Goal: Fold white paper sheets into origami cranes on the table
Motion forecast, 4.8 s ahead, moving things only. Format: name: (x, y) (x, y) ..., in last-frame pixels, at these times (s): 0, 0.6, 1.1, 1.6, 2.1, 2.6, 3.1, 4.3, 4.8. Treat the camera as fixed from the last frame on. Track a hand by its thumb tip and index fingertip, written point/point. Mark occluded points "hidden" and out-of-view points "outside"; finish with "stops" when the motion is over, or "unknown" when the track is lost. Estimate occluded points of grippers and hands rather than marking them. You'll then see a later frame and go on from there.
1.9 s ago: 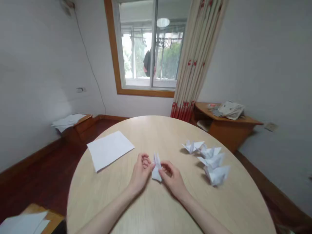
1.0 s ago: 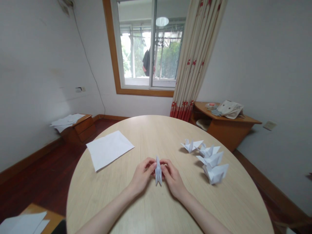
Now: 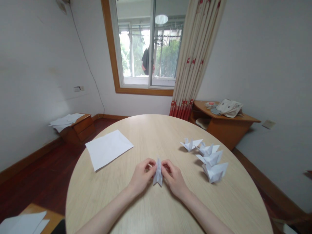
white origami crane: (158, 174) (158, 169) (157, 170) (156, 165) (157, 160) (156, 158) (157, 159) (176, 157) (187, 153)
left hand: (158, 165)/(158, 168) (154, 162)/(153, 166) (153, 164)/(150, 168) (149, 157)/(148, 163) (143, 155)/(145, 157) unknown
right hand: (160, 166)/(159, 169) (163, 163)/(164, 167) (162, 164)/(165, 170) (165, 159)/(164, 163) (170, 156)/(170, 159) (173, 155)/(172, 159) (173, 155)/(172, 159) (194, 148)/(195, 150) (204, 145)/(205, 148)

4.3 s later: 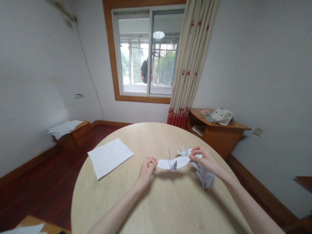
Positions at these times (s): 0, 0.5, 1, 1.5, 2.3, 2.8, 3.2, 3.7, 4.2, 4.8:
white origami crane: (173, 164) (183, 161) stops
white paper sheet: (110, 157) (110, 157) (110, 157) (110, 157) (110, 157) (110, 157) (111, 156) (113, 157) (124, 165) (141, 177)
left hand: (157, 160)/(155, 168) (167, 157)/(169, 163) (168, 159)/(171, 165) (171, 157)/(168, 155) (163, 150)/(164, 154) (127, 153)/(127, 150) (108, 161)/(110, 156) (111, 167)/(111, 161) (119, 176)/(121, 167) (134, 194)/(140, 179)
right hand: (189, 156)/(190, 158) (198, 153)/(199, 156) (197, 155)/(196, 158) (197, 155)/(196, 158) (190, 146)/(191, 148) (153, 148)/(149, 145) (127, 161)/(123, 155) (120, 167)/(121, 160) (132, 179)/(129, 171) (153, 201)/(144, 196)

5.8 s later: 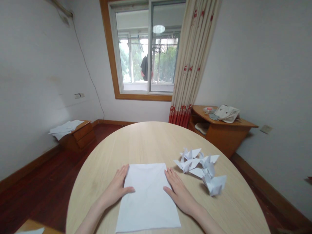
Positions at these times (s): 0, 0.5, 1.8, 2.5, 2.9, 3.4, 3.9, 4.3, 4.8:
white paper sheet: (148, 194) (147, 192) (151, 194) (152, 203) (153, 205) (153, 202) (154, 197) stops
left hand: (132, 187)/(129, 166) (131, 186)/(123, 159) (131, 178)/(128, 162) (124, 190)/(135, 190) (132, 196)/(144, 200) (145, 201)/(147, 200) (149, 198)/(154, 184) (150, 198)/(156, 182) (151, 197)/(151, 180)
right hand: (164, 187)/(164, 171) (166, 186)/(164, 167) (178, 173)/(182, 157) (185, 177)/(172, 173) (165, 192)/(159, 191) (160, 204)/(153, 189) (161, 198)/(153, 183) (158, 198)/(152, 181) (154, 199)/(153, 180)

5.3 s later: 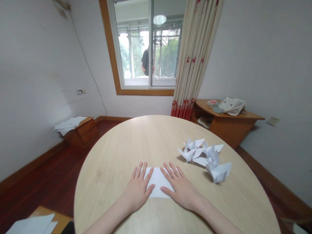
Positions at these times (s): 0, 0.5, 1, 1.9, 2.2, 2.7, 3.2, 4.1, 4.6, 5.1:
left hand: (155, 184)/(154, 169) (158, 203)/(157, 168) (153, 200)/(156, 170) (153, 202)/(157, 172) (151, 197)/(156, 173) (148, 179)/(153, 170) (147, 174)/(146, 164) (140, 162)/(140, 150) (149, 173)/(156, 164) (150, 177)/(155, 168)
right hand: (160, 187)/(160, 169) (162, 187)/(161, 168) (165, 196)/(161, 170) (171, 199)/(164, 171) (172, 194)/(165, 171) (172, 187)/(164, 172) (175, 183)/(168, 167) (181, 180)/(166, 173) (165, 194)/(155, 189) (164, 194)/(154, 191)

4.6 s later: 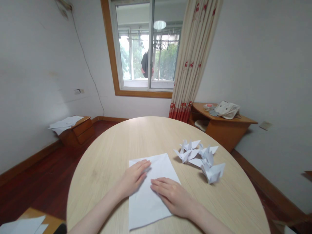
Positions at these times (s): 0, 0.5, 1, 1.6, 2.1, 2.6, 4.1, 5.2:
white paper sheet: (153, 187) (153, 185) (155, 181) (154, 185) (155, 186) (156, 190) (156, 193) (159, 189)
left hand: (145, 173)/(152, 164) (145, 177)/(151, 168) (141, 171)/(145, 174) (141, 172)/(145, 170) (141, 176)/(143, 158) (141, 186)/(143, 158) (146, 182)/(145, 157) (141, 180)/(147, 154)
right hand: (160, 194)/(150, 189) (159, 193)/(149, 191) (167, 187)/(154, 184) (162, 184)/(155, 176) (169, 178)/(165, 163) (168, 183)/(168, 161) (168, 185)/(166, 156) (179, 166)/(169, 155)

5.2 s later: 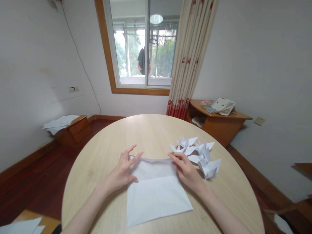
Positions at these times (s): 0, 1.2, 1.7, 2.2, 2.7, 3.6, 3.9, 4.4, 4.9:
white paper sheet: (156, 187) (154, 186) (154, 188) (153, 183) (153, 181) (154, 182) (153, 180) (153, 179) (155, 178)
left hand: (138, 178)/(143, 153) (126, 173)/(139, 154) (138, 174)/(146, 175) (143, 183)/(149, 176) (148, 180)/(151, 167) (150, 200)/(151, 167) (149, 194)/(151, 169) (149, 183)/(149, 171) (142, 170)/(143, 160)
right hand: (176, 163)/(166, 152) (175, 177)/(167, 174) (167, 183)/(162, 183) (162, 185)/(155, 177) (158, 183)/(153, 170) (157, 184)/(156, 166) (158, 186)/(155, 167) (160, 197)/(156, 168) (168, 174)/(161, 165)

